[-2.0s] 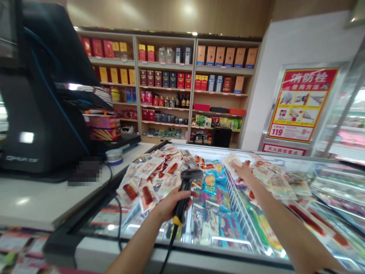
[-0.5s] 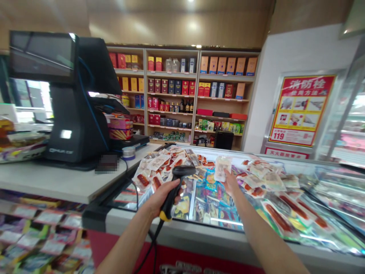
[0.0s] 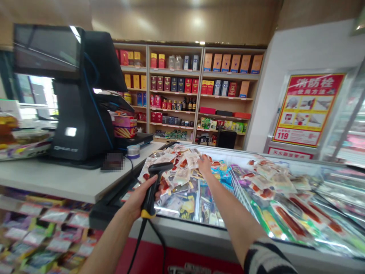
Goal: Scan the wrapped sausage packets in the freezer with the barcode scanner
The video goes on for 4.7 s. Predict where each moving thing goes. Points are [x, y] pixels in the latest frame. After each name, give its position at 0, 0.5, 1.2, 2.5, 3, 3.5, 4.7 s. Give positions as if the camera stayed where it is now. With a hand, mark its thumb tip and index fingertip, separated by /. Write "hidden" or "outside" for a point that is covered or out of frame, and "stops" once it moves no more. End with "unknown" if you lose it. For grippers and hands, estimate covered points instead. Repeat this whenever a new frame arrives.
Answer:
black and yellow barcode scanner: [152, 187] [187, 190] [179, 192] [150, 188] [181, 188] [175, 195] [158, 195]
small red sausage packet: hidden [246, 176] [228, 176] [195, 163] hidden hidden hidden
white-backed sausage packet: hidden hidden hidden hidden [257, 188] [230, 177] [202, 170]
left hand: [159, 179]/[161, 183] [192, 179]/[195, 184] [185, 181]/[188, 187] [157, 178]/[160, 185] [187, 180]/[189, 185] [182, 182]/[183, 189] [164, 179]/[170, 187]
right hand: [200, 159]/[200, 156] [244, 177]/[251, 176] [228, 176]/[229, 176] [196, 162]/[198, 160] [251, 179]/[261, 180] [243, 179]/[239, 177] [209, 175]/[207, 170]

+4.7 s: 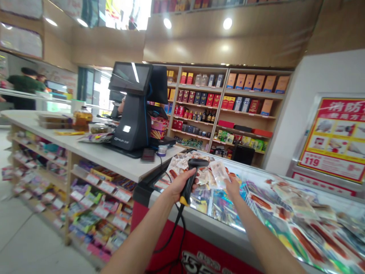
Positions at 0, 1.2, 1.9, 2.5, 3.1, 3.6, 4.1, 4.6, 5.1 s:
black and yellow barcode scanner: [190, 180] [205, 183] [192, 183] [186, 180] [191, 183] [209, 190] [196, 192] [193, 189] [174, 183]
red sausage in clear wrapper: [262, 203] [262, 199] [226, 172] [222, 167] [231, 176] hidden hidden hidden hidden
red sausage in clear wrapper: hidden hidden [281, 211] [281, 211] [281, 211] [270, 206] [249, 193] [227, 179] [211, 167]
left hand: [195, 169]/[198, 176] [210, 175]/[213, 181] [197, 171]/[201, 179] [191, 170]/[196, 176] [196, 174]/[200, 180] [216, 181]/[220, 189] [202, 180]/[207, 190] [199, 177]/[203, 185] [180, 173]/[183, 180]
right hand: [226, 179]/[224, 176] [261, 203]/[260, 197] [226, 175]/[224, 168] [222, 171]/[222, 165] [234, 176]/[233, 174] [264, 204]/[266, 206] unknown

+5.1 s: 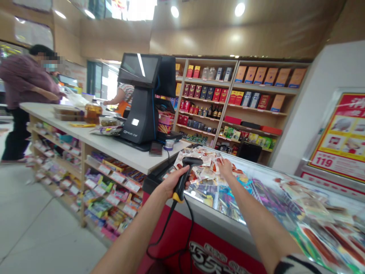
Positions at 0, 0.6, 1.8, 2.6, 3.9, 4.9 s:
black and yellow barcode scanner: [184, 177] [234, 194] [207, 181] [200, 176] [192, 172] [234, 186]
small red sausage packet: hidden [304, 218] [244, 181] [235, 173] [229, 163] hidden
left hand: [190, 167]/[193, 174] [239, 185]/[243, 194] [213, 172]/[217, 178] [205, 168]/[208, 175] [197, 162]/[202, 170] [239, 178]/[244, 185]
right hand: [220, 163]/[219, 161] [298, 215]/[302, 210] [243, 180]/[246, 181] [230, 172]/[233, 173] [222, 167]/[225, 164] [306, 216]/[308, 216]

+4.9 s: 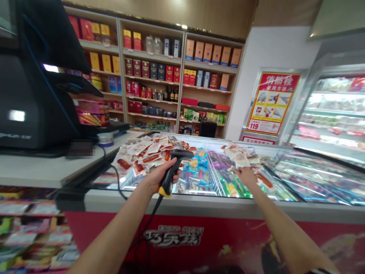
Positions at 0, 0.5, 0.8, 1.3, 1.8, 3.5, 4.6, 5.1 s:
black and yellow barcode scanner: [172, 170] [156, 171] [150, 172] [133, 176] [127, 176] [140, 171] [135, 173] [125, 172]
dark-backed sausage packet: [238, 171] [216, 168] [211, 172] [179, 186] hidden [182, 149] hidden hidden
left hand: [176, 160]/[182, 166] [161, 160]/[168, 166] [155, 161]/[162, 167] [139, 163]/[146, 168] [133, 163]/[142, 169] [147, 160]/[152, 165] [140, 159]/[148, 167] [132, 159]/[136, 167]
right hand: [236, 171]/[238, 170] [216, 168]/[215, 168] [210, 168]/[214, 169] [176, 172]/[183, 165] unknown

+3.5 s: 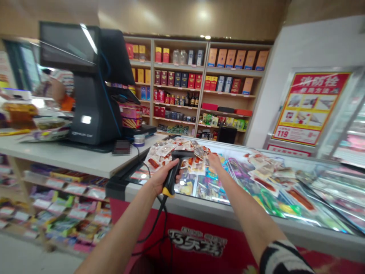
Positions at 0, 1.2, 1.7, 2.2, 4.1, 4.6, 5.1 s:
black and yellow barcode scanner: [173, 170] [171, 172] [162, 170] [168, 168] [180, 173] [159, 166] [173, 166]
white-backed sausage packet: hidden hidden hidden hidden [212, 163] [205, 159] [216, 160]
left hand: [179, 161]/[183, 166] [175, 160]/[181, 168] [167, 159]/[170, 167] [174, 159]/[178, 164] [184, 160]/[192, 167] [164, 154]/[169, 161] [178, 158]/[182, 161]
right hand: [208, 155]/[204, 155] [207, 161]/[206, 151] [205, 157]/[207, 151] [212, 157]/[211, 154] [214, 162]/[217, 164] [207, 156]/[209, 155] [224, 157]/[224, 155]

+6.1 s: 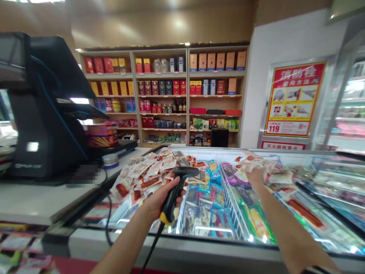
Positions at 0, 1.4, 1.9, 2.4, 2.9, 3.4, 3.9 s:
black and yellow barcode scanner: [174, 193] [119, 202] [166, 193] [176, 193] [168, 201] [159, 206] [154, 200]
white-backed sausage packet: hidden hidden hidden [256, 169] [237, 184] [213, 175] [206, 174]
left hand: [180, 179]/[185, 186] [127, 183]/[132, 192] [170, 180]/[176, 186] [181, 180]/[185, 187] [173, 185]/[181, 191] [165, 186]/[175, 196] [159, 180]/[170, 189]

